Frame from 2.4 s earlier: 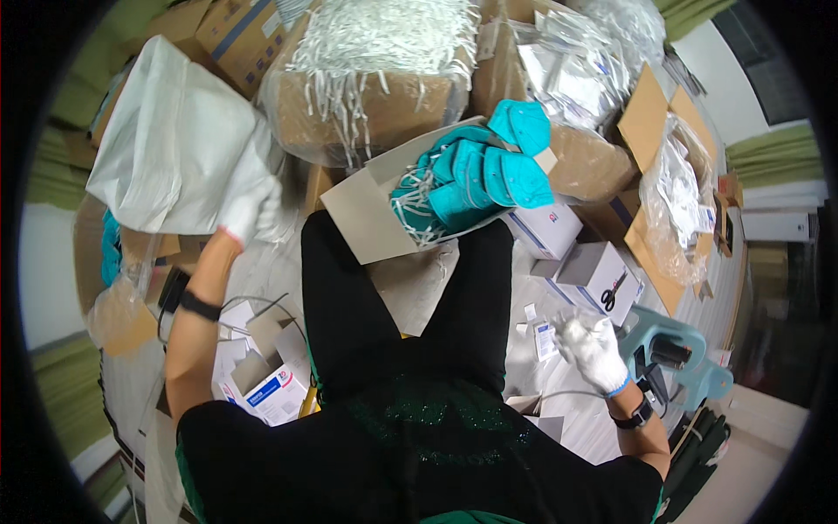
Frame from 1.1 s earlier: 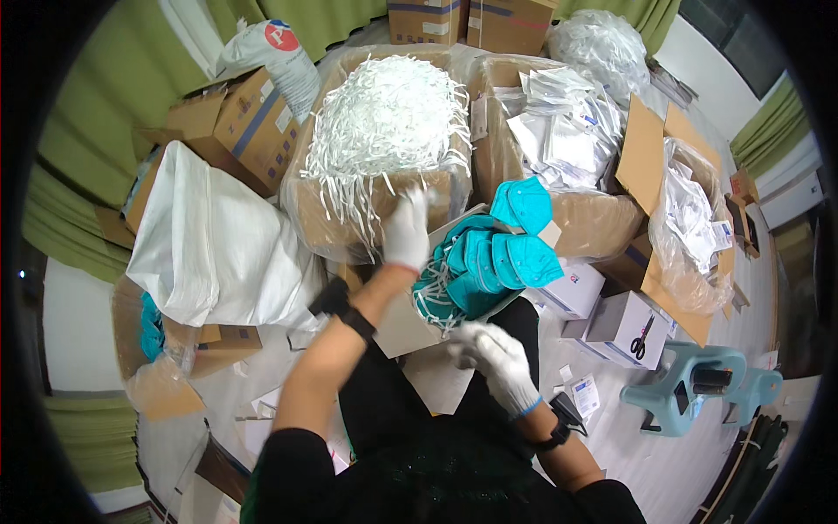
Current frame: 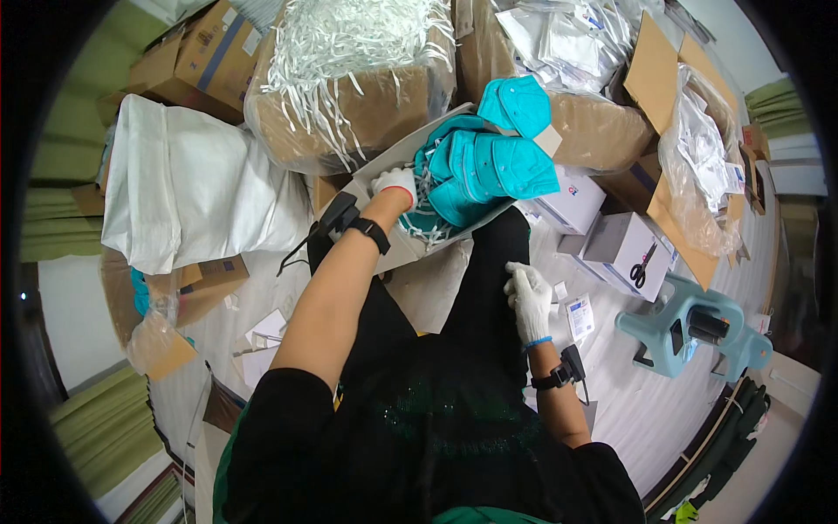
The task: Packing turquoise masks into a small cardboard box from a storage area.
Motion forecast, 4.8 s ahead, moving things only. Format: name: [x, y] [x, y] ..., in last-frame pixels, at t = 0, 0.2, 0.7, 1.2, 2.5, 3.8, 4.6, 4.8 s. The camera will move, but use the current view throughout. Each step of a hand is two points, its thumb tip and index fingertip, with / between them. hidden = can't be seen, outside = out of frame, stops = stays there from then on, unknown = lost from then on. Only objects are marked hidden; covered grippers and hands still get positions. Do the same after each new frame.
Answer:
small stack of turquoise masks: hidden [427, 202] [415, 180] [433, 199] [421, 181] [443, 187] [484, 220] [452, 237]
bundle of white ear straps: hidden hidden hidden hidden hidden [494, 192] [426, 294] [397, 195]
left hand: [411, 199]/[405, 179] [415, 219]/[402, 195] [393, 161]/[396, 145] [415, 157]/[419, 174] [376, 166]/[369, 164] [455, 209]/[448, 207] [447, 229]/[432, 260] [415, 178]/[407, 202]
right hand: [520, 269]/[509, 270] [518, 269]/[507, 268] [504, 258]/[500, 254] [465, 237]/[481, 215] [475, 259]/[474, 248] [512, 158]/[508, 162] [482, 244]/[483, 213] [426, 254]/[430, 248]

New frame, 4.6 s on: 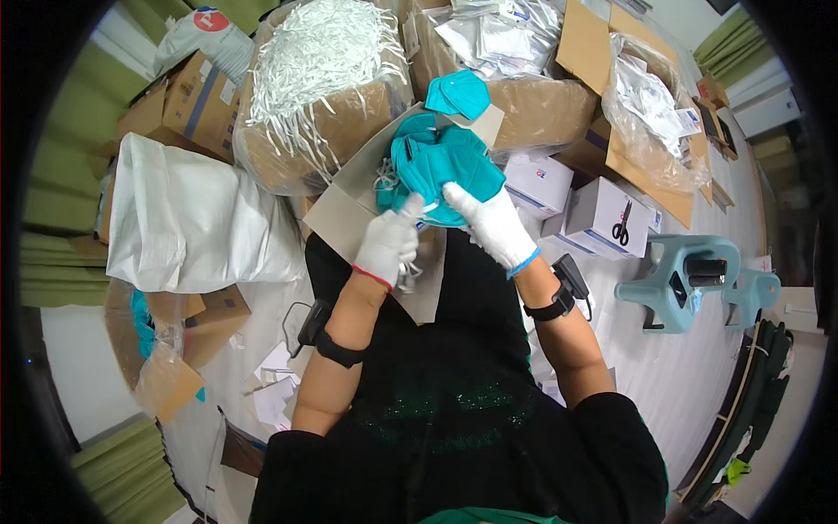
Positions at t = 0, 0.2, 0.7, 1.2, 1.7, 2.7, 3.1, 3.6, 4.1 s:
small stack of turquoise masks: [445, 177] [422, 200] [437, 217] hidden hidden hidden hidden hidden hidden
bundle of white ear straps: [410, 255] [373, 183] [366, 184] [360, 186] [389, 158] [445, 175] [442, 184] [428, 172] [420, 199]
left hand: [417, 194]/[410, 224] [385, 165]/[382, 187] [362, 147]/[364, 150] [337, 145]/[347, 163] [377, 143]/[401, 142] [433, 191]/[438, 210] [427, 190]/[430, 204] [428, 189]/[432, 204] [405, 211]/[407, 199]
right hand: [445, 190]/[443, 172] [403, 216]/[406, 215] [426, 236]/[425, 217] [417, 171]/[410, 183] [391, 170]/[391, 174] [457, 126]/[448, 132] [449, 139]/[441, 150] [418, 170]/[422, 183] [404, 208]/[401, 216]

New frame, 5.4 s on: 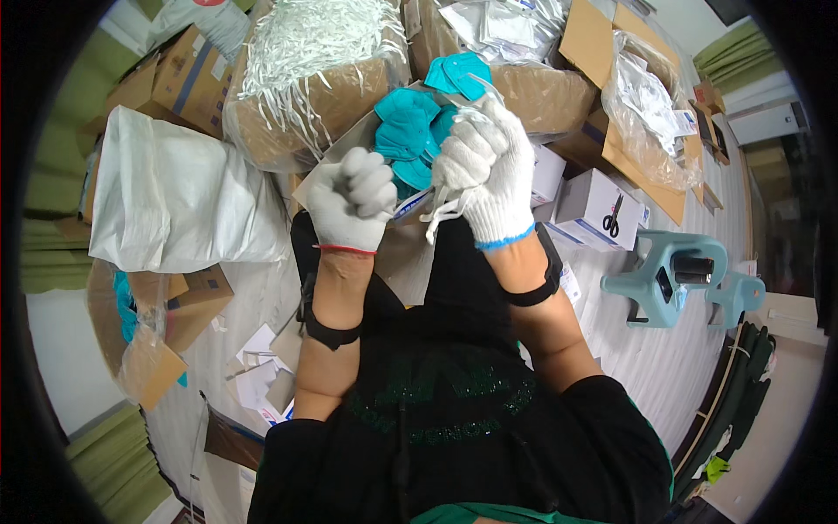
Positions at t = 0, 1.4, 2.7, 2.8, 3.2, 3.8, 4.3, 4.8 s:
bundle of white ear straps: [458, 164] [440, 206] [385, 165] [386, 161] hidden hidden hidden hidden
large bunch of turquoise masks: [415, 131] [415, 131] [415, 131] [415, 131] [415, 131] [421, 115] [439, 116] [426, 112]
left hand: [347, 169]/[342, 181] [394, 227]/[383, 255] [395, 175]/[375, 167] [376, 159]/[370, 166] [296, 11]/[286, 23] [410, 130]/[383, 126] [418, 128]/[416, 123] [445, 140]/[417, 131]
right hand: [499, 102]/[507, 149] [439, 211]/[419, 203] [401, 146]/[366, 154] [399, 156]/[371, 160] [436, 177]/[419, 180] [453, 92]/[467, 67] [484, 116]/[486, 112] [436, 164]/[443, 126]

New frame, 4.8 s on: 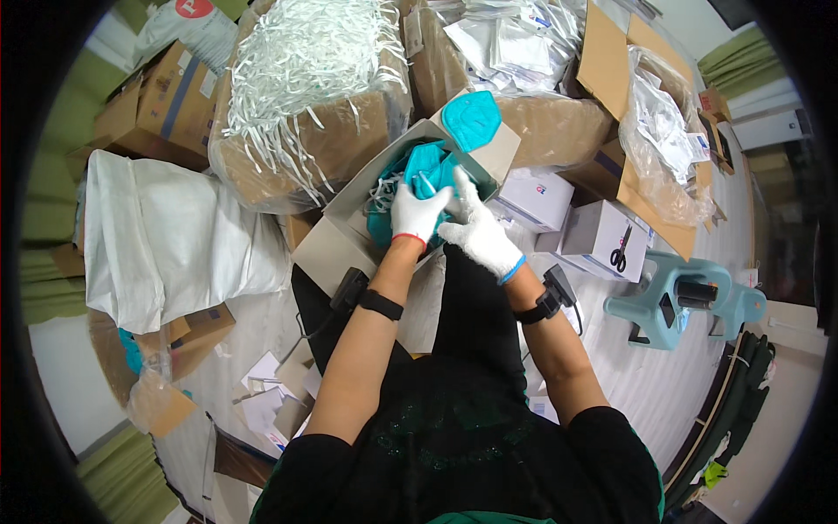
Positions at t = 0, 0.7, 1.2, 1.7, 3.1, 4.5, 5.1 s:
small open cardboard box: [399, 203] [399, 203] [399, 203] [399, 203] [379, 213] [398, 214] [398, 214]
large bunch of turquoise masks: [432, 177] [428, 191] [431, 186] [465, 200] [63, 285] hidden hidden
few folded turquoise masks: [471, 119] [458, 153] hidden hidden hidden hidden hidden
flat stack of turquoise masks: hidden hidden hidden hidden [370, 201] [433, 173] [308, 186]
left hand: [452, 191]/[420, 175] [419, 207]/[401, 194] [466, 228]/[442, 194] [457, 255]/[456, 239] [72, 268]/[66, 277] [383, 234]/[339, 185] [376, 235]/[378, 231]
right hand: [443, 224]/[450, 177] [479, 164]/[485, 161] [436, 201]/[452, 180] [501, 203]/[498, 187] [332, 220]/[326, 205] [468, 179]/[457, 169] [338, 170]/[337, 174]

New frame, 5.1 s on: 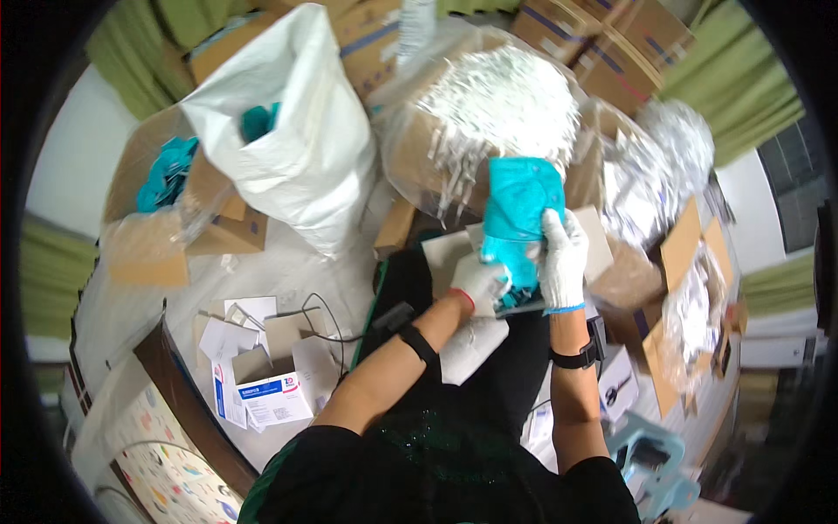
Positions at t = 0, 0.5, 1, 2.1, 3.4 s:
flat stack of turquoise masks: [524, 203] [245, 100] hidden hidden hidden
small stack of turquoise masks: hidden hidden [540, 273] [504, 236] [533, 238]
left hand: [504, 267]/[505, 266] [486, 260]/[484, 259] [495, 276]/[495, 252] [487, 250]/[483, 258] [502, 251]/[509, 258]
right hand: [551, 210]/[542, 211] [416, 100]/[410, 92] [556, 292]/[559, 285] [582, 265]/[579, 262] [536, 265]/[543, 257]

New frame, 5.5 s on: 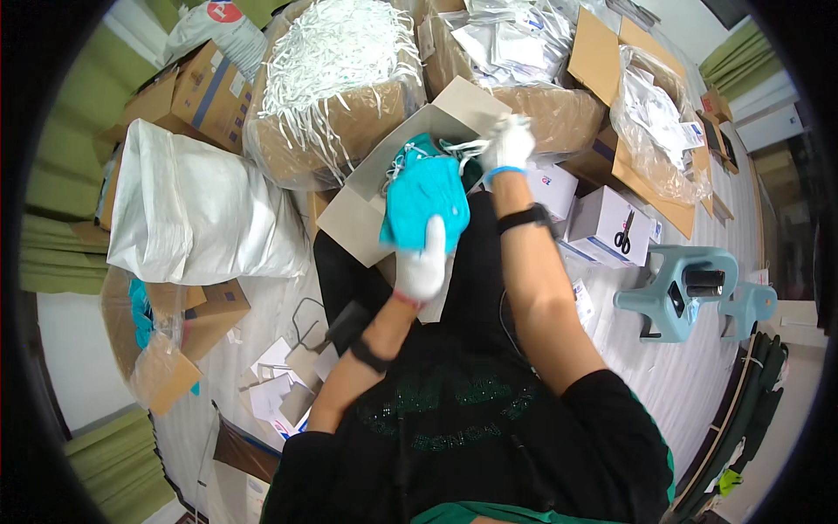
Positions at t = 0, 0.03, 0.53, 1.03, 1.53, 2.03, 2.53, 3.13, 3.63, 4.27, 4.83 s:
small stack of turquoise masks: [426, 203] [421, 214] [439, 166] [381, 144] [373, 139] [380, 152] [394, 162] [162, 221] hidden hidden hidden
bundle of white ear straps: [482, 144] [495, 140] [457, 265] [446, 163] [428, 173] [431, 195] [421, 215] [463, 155] [432, 147] [442, 155] [452, 155]
left hand: [430, 219]/[423, 205] [426, 226]/[423, 211] [410, 179]/[419, 197] [372, 151]/[391, 162] [359, 145]/[388, 138] [378, 164]/[379, 165] [411, 171]/[401, 170] [170, 217]/[171, 215] [216, 181]/[210, 163] [414, 164]/[433, 165] [425, 182]/[417, 180]
right hand: [512, 113]/[502, 118] [526, 110]/[514, 114] [443, 195]/[412, 187] [428, 139]/[430, 152] [383, 172]/[383, 165] [405, 183]/[403, 199] [418, 163]/[420, 169] [485, 109]/[473, 121] [446, 83]/[437, 95] [454, 89]/[452, 97] [469, 96]/[458, 107]

